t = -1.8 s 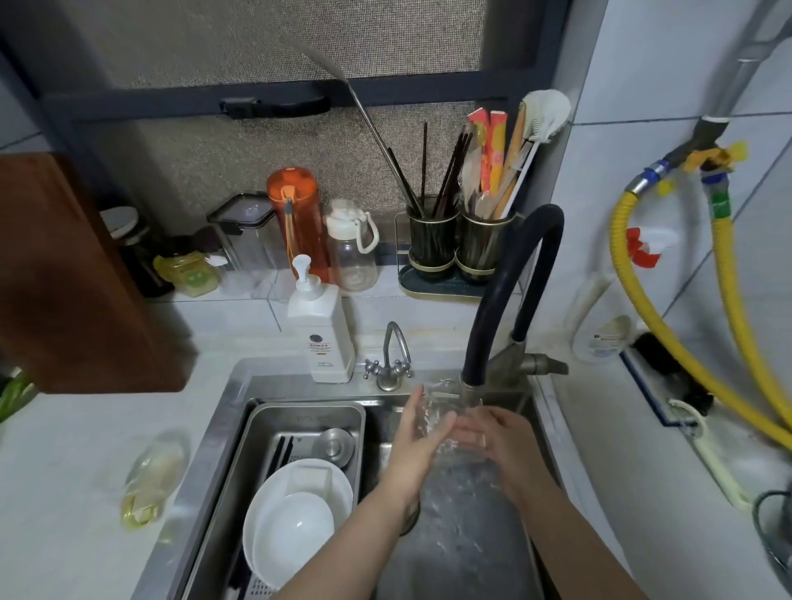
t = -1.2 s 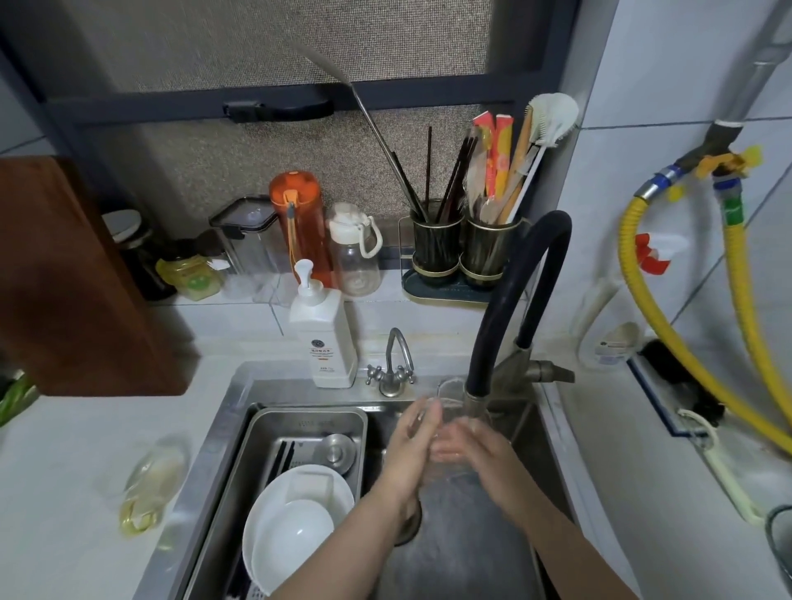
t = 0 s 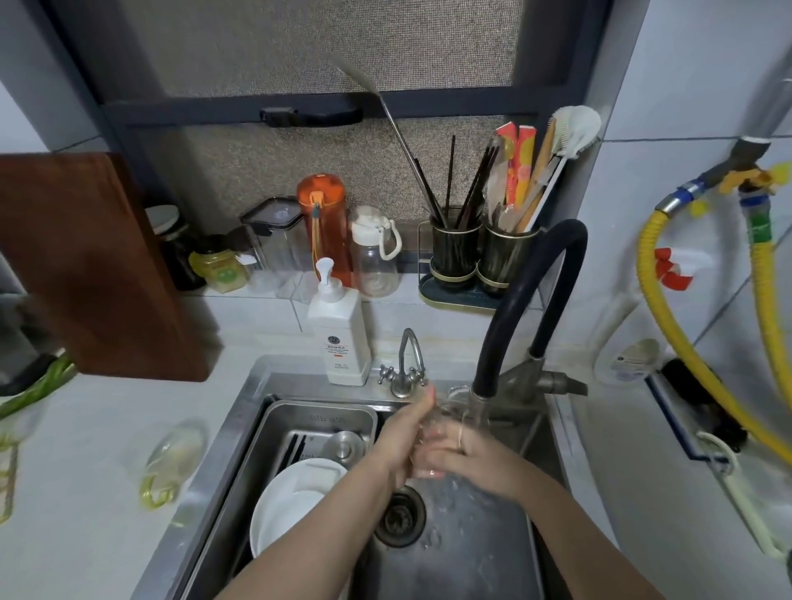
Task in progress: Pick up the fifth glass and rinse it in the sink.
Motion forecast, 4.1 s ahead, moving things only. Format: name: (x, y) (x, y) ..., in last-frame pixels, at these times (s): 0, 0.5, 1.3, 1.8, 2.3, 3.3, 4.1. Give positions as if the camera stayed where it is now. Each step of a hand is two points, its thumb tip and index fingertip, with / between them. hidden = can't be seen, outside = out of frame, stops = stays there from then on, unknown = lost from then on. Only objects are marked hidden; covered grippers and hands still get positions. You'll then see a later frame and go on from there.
left hand: (441, 386)/(450, 412) (444, 395)/(456, 417) (451, 418)/(441, 400) (438, 391)/(435, 397) (446, 401)/(447, 403) (433, 391)/(440, 411) (434, 422)/(445, 421)
right hand: (420, 460)/(416, 429) (427, 469)/(420, 444) (457, 447)/(452, 453) (448, 429)/(439, 424) (446, 434)/(438, 447) (426, 468)/(410, 420) (459, 426)/(447, 431)

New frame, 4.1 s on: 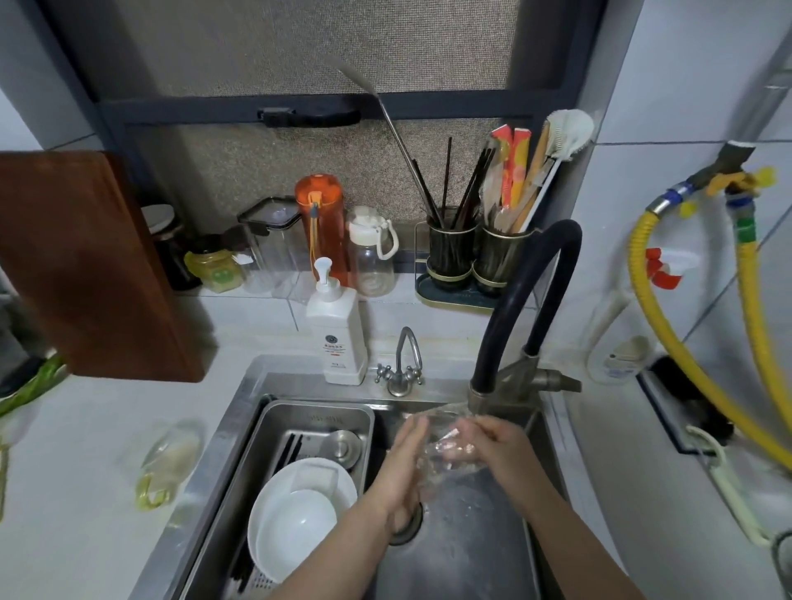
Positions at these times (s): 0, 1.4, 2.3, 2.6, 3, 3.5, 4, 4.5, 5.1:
clear glass mug with clear handle: (448, 444) (452, 437) (439, 439) (446, 436) (502, 441) (445, 445) (468, 460) (470, 450) (476, 448)
left hand: (433, 419)/(443, 418) (437, 401)/(448, 411) (457, 424)/(429, 401) (467, 446)/(436, 399) (538, 453)/(497, 405) (436, 411)/(430, 415) (450, 432)/(438, 443) (439, 440)/(432, 449) (446, 441)/(437, 449)
right hand: (458, 422)/(446, 428) (438, 466)/(412, 430) (461, 426)/(450, 414) (465, 445)/(466, 415) (489, 471)/(489, 460) (441, 437)/(448, 411) (453, 495)/(468, 415) (530, 423)/(541, 390) (549, 392)/(564, 389)

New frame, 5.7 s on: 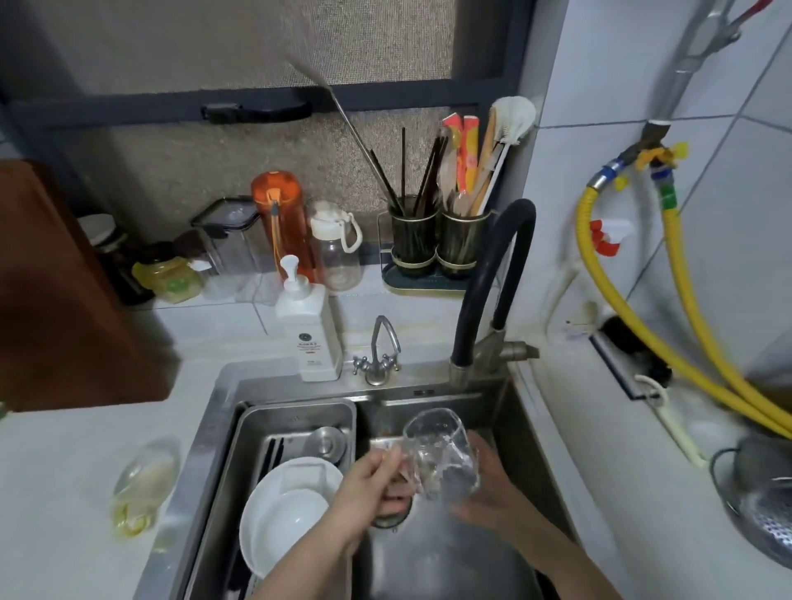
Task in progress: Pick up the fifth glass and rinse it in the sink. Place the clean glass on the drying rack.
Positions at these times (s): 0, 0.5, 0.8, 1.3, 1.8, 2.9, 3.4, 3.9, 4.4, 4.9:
clear glass mug with clear handle: (439, 455) (424, 481) (412, 512) (414, 550) (447, 536) (172, 565) outside outside outside outside
left hand: (403, 447)/(408, 467) (408, 495)/(396, 473) (388, 512)/(384, 486) (396, 525)/(408, 538) (410, 506)/(422, 517) outside/(118, 562) outside outside outside outside
right hand: (448, 511)/(449, 444) (417, 514)/(443, 475) (404, 546)/(442, 495) (405, 572)/(431, 541) (448, 550)/(463, 502) outside/(194, 542) outside outside outside outside

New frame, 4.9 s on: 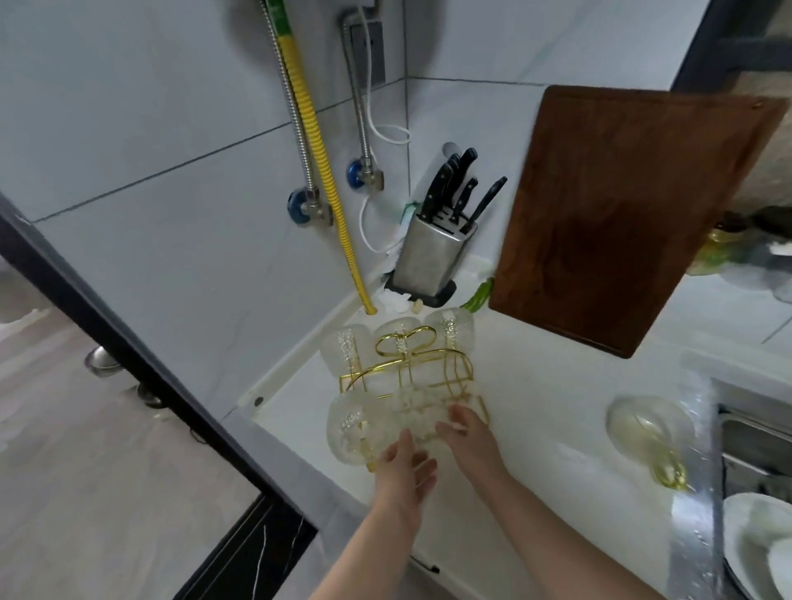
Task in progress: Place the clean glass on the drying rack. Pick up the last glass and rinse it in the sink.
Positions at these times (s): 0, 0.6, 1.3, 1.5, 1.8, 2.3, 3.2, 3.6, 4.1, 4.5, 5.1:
textured glass mug with yellow handle: (650, 437) (650, 437) (644, 433) (639, 436) (658, 438) outside outside outside outside outside outside
left hand: (411, 433)/(418, 442) (530, 474)/(528, 463) (641, 429)/(627, 402) (635, 431)/(628, 406) (672, 451)/(647, 412) outside outside outside outside outside outside
right hand: (436, 423)/(443, 407) (585, 492)/(582, 479) (667, 468)/(672, 459) (662, 465)/(669, 460) (718, 472)/(717, 469) outside outside outside outside outside outside

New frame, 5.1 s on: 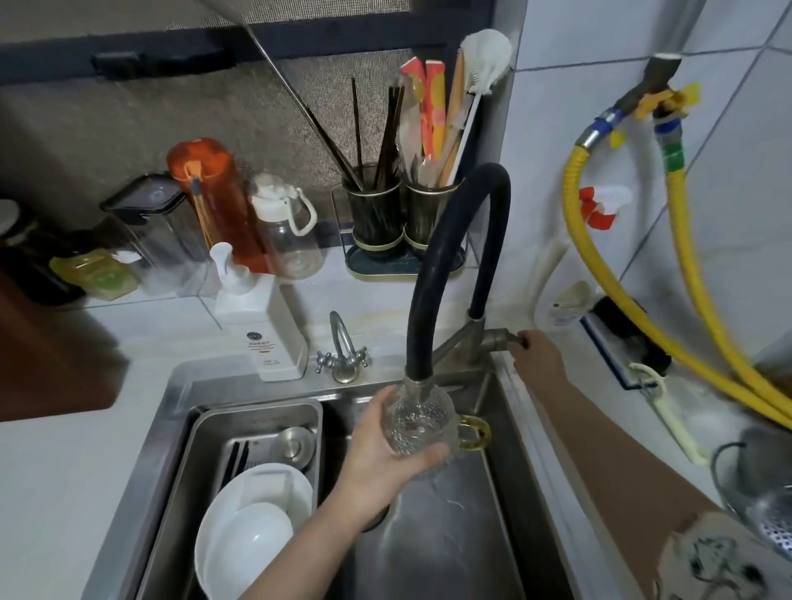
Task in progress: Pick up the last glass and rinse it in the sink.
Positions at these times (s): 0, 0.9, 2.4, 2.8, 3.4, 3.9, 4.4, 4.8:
textured glass mug with yellow handle: (421, 423) (424, 427) (422, 452) (414, 461) (410, 436) (411, 472) (393, 445) (396, 449)
left hand: (444, 454)/(415, 398) (451, 457)/(410, 390) (423, 479)/(407, 424) (415, 477)/(413, 429) (416, 453)/(404, 407) (405, 481)/(400, 439) (397, 453)/(384, 409) (402, 456)/(392, 414)
right hand: (511, 342)/(516, 344) (524, 345)/(519, 345) (446, 466)/(455, 464) (434, 473)/(444, 475) (436, 453)/(443, 450) (433, 487)/(440, 485) (417, 455)/(424, 461) (427, 459)/(429, 463)

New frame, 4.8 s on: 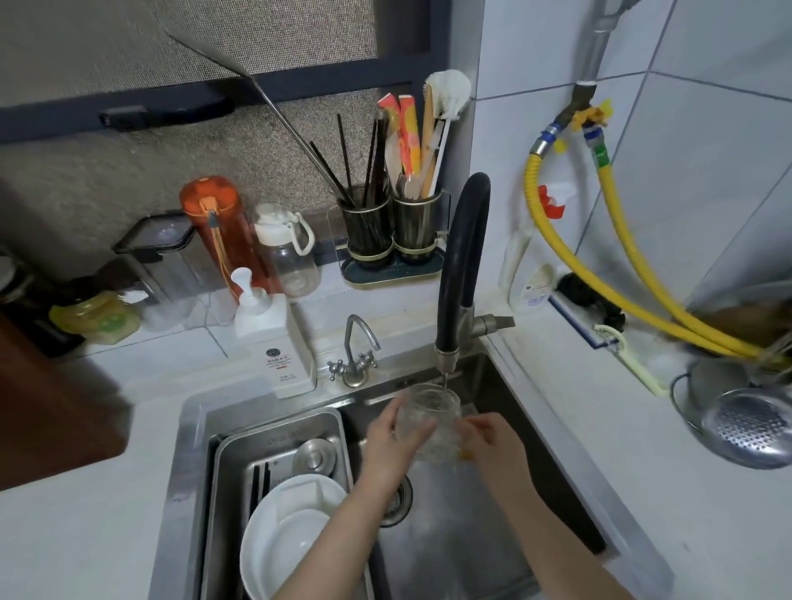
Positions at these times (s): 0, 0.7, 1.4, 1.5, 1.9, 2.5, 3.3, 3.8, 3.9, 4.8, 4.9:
textured glass mug with yellow handle: (429, 422) (419, 423) (429, 406) (429, 405) (427, 397) (435, 402) (415, 395) (427, 402) stops
left hand: (436, 426)/(418, 395) (432, 418)/(392, 399) (448, 423)/(419, 367) (443, 417)/(418, 367) (432, 367)/(413, 360) (429, 385)/(412, 364) (415, 367)/(421, 368) (409, 372)/(415, 371) (413, 373)/(423, 372) (407, 372)/(423, 389) (403, 368)/(413, 381)
right hand: (458, 423)/(461, 426) (450, 436)/(446, 448) (445, 387)/(436, 391) (443, 380)/(432, 389) (439, 387)/(430, 393) (437, 376)/(421, 382) (415, 377)/(405, 383) (423, 407)/(419, 416) (425, 390)/(426, 407) (409, 413)/(386, 401) (414, 420)/(425, 433)

